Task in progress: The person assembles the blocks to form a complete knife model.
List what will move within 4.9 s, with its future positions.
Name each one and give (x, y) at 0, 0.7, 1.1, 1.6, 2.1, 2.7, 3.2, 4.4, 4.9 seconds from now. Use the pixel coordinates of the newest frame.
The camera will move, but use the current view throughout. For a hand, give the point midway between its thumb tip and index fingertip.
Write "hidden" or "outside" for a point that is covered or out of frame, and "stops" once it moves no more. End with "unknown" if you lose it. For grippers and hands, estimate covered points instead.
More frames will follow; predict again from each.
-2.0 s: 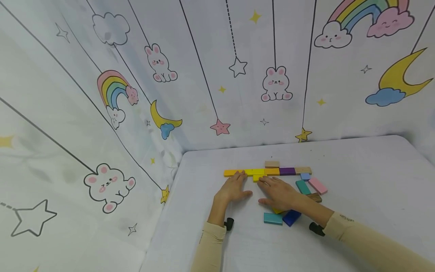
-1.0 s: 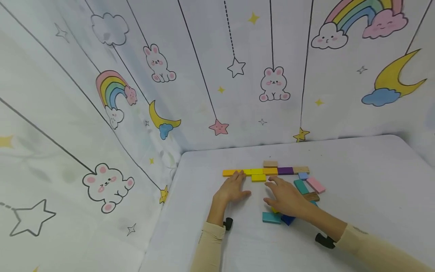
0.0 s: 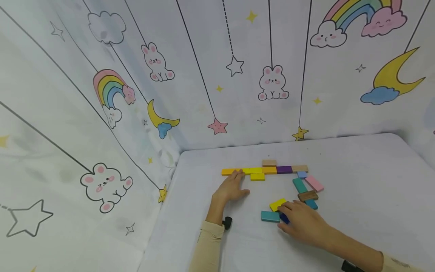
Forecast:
yellow rectangular block: (278, 204) (276, 199) (277, 199) (276, 194) (275, 190) (276, 186) (275, 184) (273, 177) (272, 176)
right hand: (282, 222) (279, 219) (278, 217) (276, 212) (275, 206) (275, 203) (274, 200) (270, 192) (270, 191)

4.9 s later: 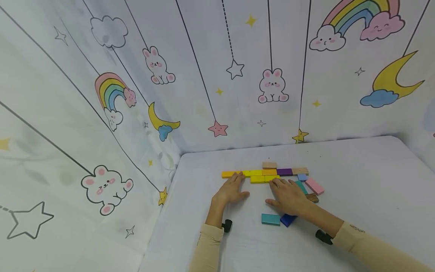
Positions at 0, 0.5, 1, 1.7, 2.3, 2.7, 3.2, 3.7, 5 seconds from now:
teal rectangular block: (301, 187) (301, 187) (301, 187) (300, 186) (299, 186) (297, 185) (295, 185) (289, 186) (289, 183)
right hand: (270, 193) (270, 193) (271, 189) (286, 194) (298, 201) (293, 197) (291, 198) (286, 201) (282, 195)

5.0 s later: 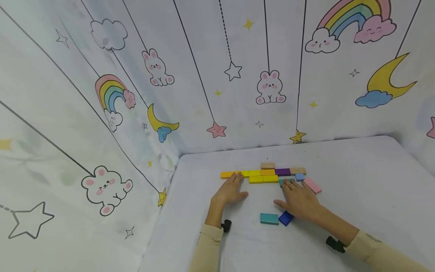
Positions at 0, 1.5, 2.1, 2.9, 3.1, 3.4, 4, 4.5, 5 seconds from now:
right hand: (280, 194) (279, 189) (281, 187) (296, 186) (296, 186) (294, 187) (294, 187) (301, 192) (304, 196)

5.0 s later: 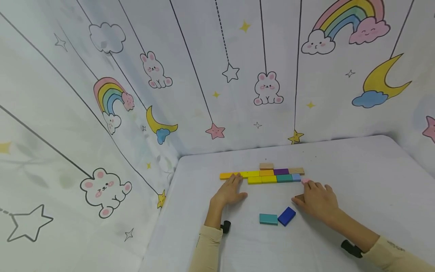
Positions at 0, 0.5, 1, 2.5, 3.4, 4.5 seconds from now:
pink rectangular block: (306, 182) (305, 183) (297, 187) (280, 188) (271, 188) (265, 188)
right hand: (303, 196) (301, 199) (295, 200) (278, 204) (270, 201) (263, 200)

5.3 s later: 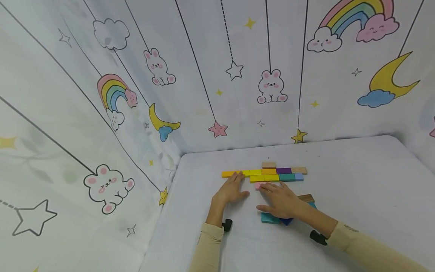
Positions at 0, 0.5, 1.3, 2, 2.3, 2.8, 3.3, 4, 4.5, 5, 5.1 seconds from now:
dark brown wooden block: (306, 199) (306, 199) (306, 199) (306, 199) (306, 199) hidden hidden (302, 200) (295, 197) (288, 195) (287, 194)
right hand: (260, 199) (258, 199) (255, 198) (256, 193) (265, 196) (280, 201) (291, 207) (299, 213) (291, 212) (284, 209) (283, 209)

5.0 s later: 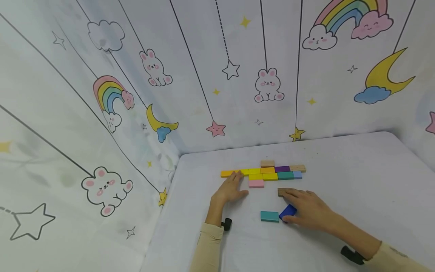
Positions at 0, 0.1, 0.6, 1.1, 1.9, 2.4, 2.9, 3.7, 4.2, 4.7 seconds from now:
dark brown wooden block: (286, 193) (285, 192) (282, 190) (278, 188) (272, 184) stops
right hand: (282, 207) (282, 207) (278, 204) (276, 202) (270, 200) (269, 198) (269, 197) (269, 196) (269, 195) (269, 185)

